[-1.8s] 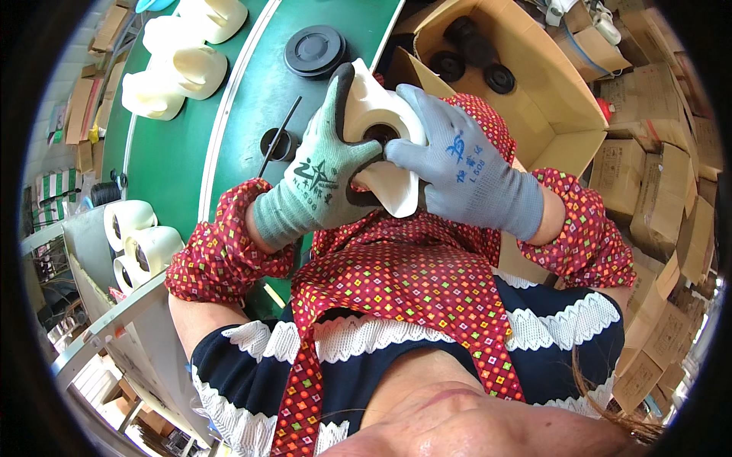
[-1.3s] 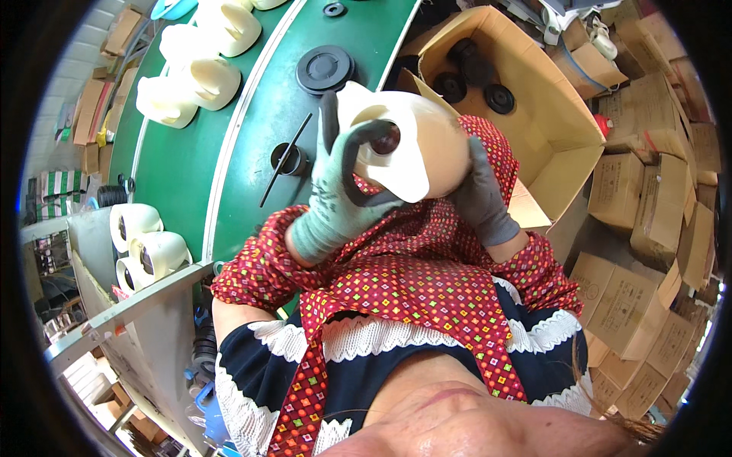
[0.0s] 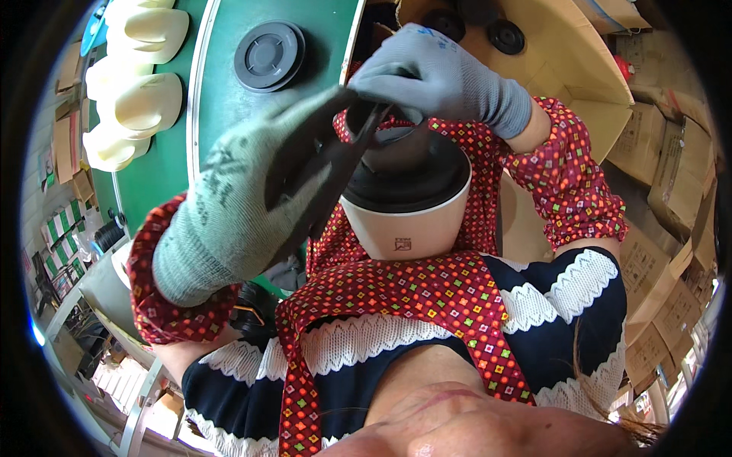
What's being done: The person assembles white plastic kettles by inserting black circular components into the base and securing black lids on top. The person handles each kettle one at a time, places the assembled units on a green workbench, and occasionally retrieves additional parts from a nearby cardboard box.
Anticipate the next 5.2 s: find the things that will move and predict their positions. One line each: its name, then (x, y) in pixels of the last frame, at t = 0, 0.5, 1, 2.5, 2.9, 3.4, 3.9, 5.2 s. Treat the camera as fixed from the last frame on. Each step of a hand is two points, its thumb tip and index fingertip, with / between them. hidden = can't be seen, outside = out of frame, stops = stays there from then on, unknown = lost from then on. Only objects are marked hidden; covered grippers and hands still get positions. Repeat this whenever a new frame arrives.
white plastic kettle: (406, 203) (412, 221) (418, 238) hidden (398, 210) (422, 223) (413, 184) (144, 164)
metal socket wrench with rod handle: (387, 135) (376, 137) hidden (387, 161) (411, 182) (408, 169) (276, 142) (302, 133)
left hand: (345, 155)/(354, 90) (546, 197)/(502, 194) (454, 233)/(466, 157) (505, 203)/(519, 139) (475, 329)/(503, 288) (380, 194)/(389, 121) (234, 172)/(261, 192) (167, 176)/(145, 199)
right hand: (369, 99)/(354, 92) (367, 141)/(345, 135) (369, 128)/(361, 123) (356, 192)/(321, 190) (380, 157)/(349, 140) (394, 119)/(378, 93) (425, 165)/(419, 128) (345, 101)/(330, 104)

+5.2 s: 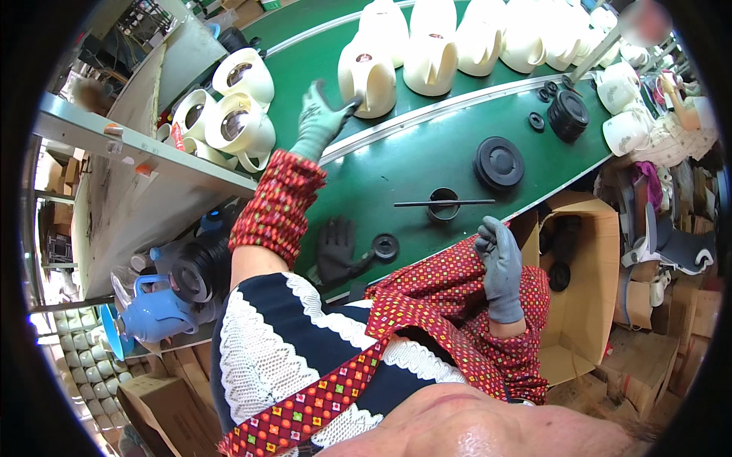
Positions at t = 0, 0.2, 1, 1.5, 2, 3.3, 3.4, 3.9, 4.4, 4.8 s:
white plastic kettle: (241, 128) (240, 123) (506, 217) (456, 223) (417, 215) (523, 278) (518, 276) (519, 278) (520, 269) (523, 265)
black round kettle base: (500, 161) (500, 161) (500, 161) (500, 161) (496, 172) (537, 277) (526, 276) (527, 283) (538, 284) (548, 282)
left hand: (350, 102)/(314, 83) (266, 133)/(234, 120) (441, 224)/(466, 197) (427, 231)/(439, 201) (397, 218)/(402, 194) (447, 205)/(458, 180) (449, 206)/(461, 187) (451, 214)/(468, 194) (443, 203)/(456, 179) (453, 196)/(464, 190)
right hand: (499, 230)/(486, 220) (493, 232)/(479, 223) (513, 220)/(500, 200) (505, 222)/(485, 203) (473, 179)/(498, 148) (547, 252)/(531, 218) (551, 242)/(516, 221) (549, 252)/(522, 225) (554, 265)/(538, 234) (544, 275)/(552, 239)

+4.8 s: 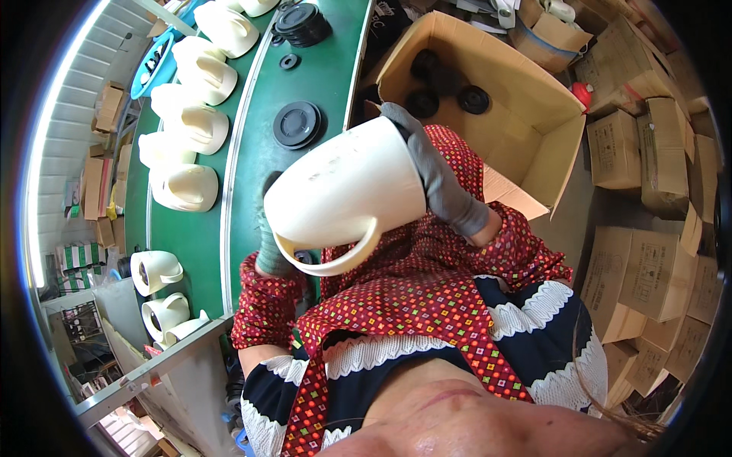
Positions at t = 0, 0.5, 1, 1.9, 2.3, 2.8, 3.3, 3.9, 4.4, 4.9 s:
white plastic kettle: (347, 190) (348, 201) (347, 203) (347, 193) (390, 178) (395, 218) (412, 241) (411, 289) (383, 256) (401, 239)
metal socket wrench with rod handle: (306, 167) (306, 167) (306, 167) (306, 167) (306, 167) (290, 199) (385, 193) (376, 205) (371, 212) (390, 189)
black round kettle base: (412, 158) hidden hidden hidden hidden (385, 183) (405, 218) (389, 225) (375, 231) (393, 213)
left hand: (296, 188)/(306, 170) (312, 186)/(301, 151) (338, 252)/(344, 199) (347, 241)/(348, 193) (382, 253)/(405, 233) (285, 217)/(278, 192) (359, 216)/(366, 169) (480, 247)/(496, 194) (359, 183)/(365, 154) (370, 160)/(371, 144)
right hand: (401, 157)/(378, 121) (381, 173)/(370, 140) (372, 233)/(350, 199) (363, 208)/(351, 166) (391, 113)/(383, 122) (411, 167)/(413, 175) (375, 162)/(364, 152) (372, 221)/(348, 205) (386, 206)/(382, 184) (409, 188)/(402, 167)

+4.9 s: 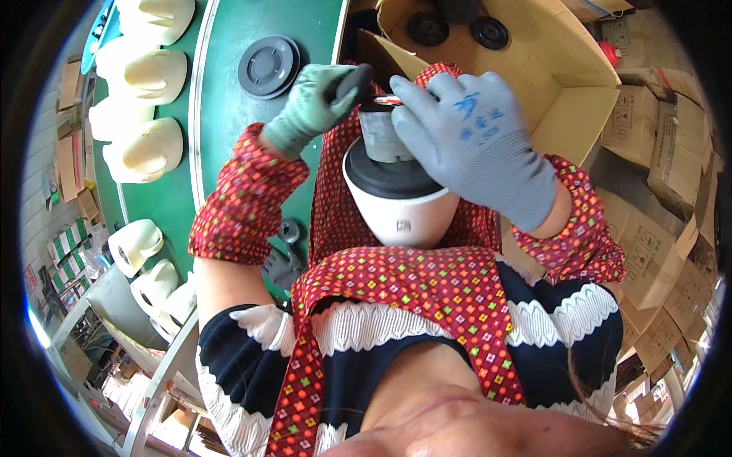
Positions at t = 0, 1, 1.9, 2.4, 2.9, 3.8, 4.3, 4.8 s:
white plastic kettle: (401, 194) (300, 129) (136, 154) stops
white plastic kettle: (135, 246) (135, 246) (135, 246) (130, 239) (188, 250) (277, 204) (293, 183) (345, 215)
metal socket wrench with rod handle: (387, 128) (274, 151) stops
black round kettle base: (269, 66) (269, 66) (269, 66) (269, 66) (269, 66) (320, 48) (334, 126) (427, 112)
left hand: (357, 91)/(358, 72) (315, 218)/(284, 177) (158, 156)/(145, 179) (158, 210)/(149, 219) (263, 257)/(240, 240) (316, 244)/(319, 228) (331, 184)/(332, 166) (269, 174)/(245, 152)
right hand: (412, 127)/(403, 100) (356, 24)/(326, 50) (358, 175)/(342, 153) (352, 172)/(335, 147) (253, 154)/(261, 137) (316, 79)/(296, 39) (347, 177)/(323, 68) (421, 66)/(368, 100)

